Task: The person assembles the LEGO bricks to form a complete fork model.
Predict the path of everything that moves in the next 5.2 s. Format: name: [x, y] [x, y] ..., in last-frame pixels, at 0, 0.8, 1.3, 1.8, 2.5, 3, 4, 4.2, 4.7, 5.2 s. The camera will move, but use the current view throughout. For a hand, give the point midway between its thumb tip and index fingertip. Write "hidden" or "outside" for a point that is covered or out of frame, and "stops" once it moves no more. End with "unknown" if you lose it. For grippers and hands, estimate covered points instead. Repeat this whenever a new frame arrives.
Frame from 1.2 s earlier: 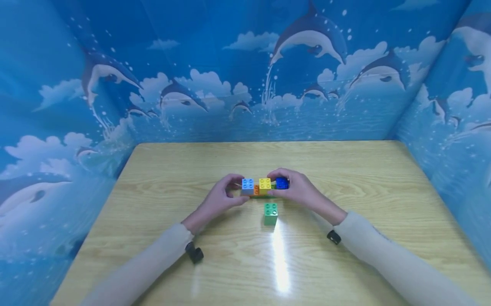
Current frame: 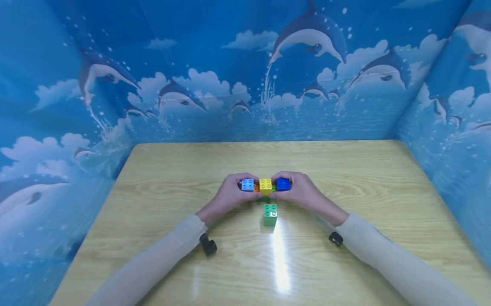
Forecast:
multicolored LEGO fork head with three prongs: [265, 188] [268, 188] [269, 188] [270, 192] [271, 198] [271, 200] [272, 204] stops
left hand: [260, 189] [263, 188] [265, 188] [266, 193] [266, 199] [267, 202] [265, 209] [265, 209] [264, 207] [251, 205]
right hand: [269, 189] [272, 189] [272, 190] [274, 194] [275, 200] [276, 203] [277, 207] [277, 207] [277, 205] [288, 204]

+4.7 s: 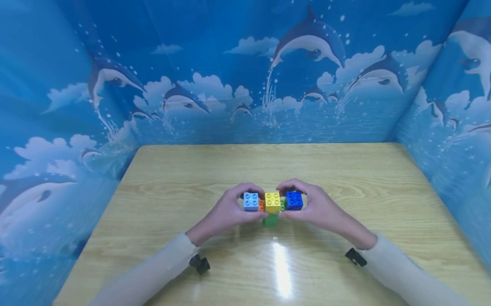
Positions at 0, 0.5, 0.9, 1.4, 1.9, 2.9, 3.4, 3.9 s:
left hand: [265, 206] [252, 204] [251, 205] [249, 198] [253, 193] [255, 191] [256, 195] [255, 197]
right hand: [278, 204] [288, 204] [293, 204] [293, 199] [293, 195] [290, 194] stops

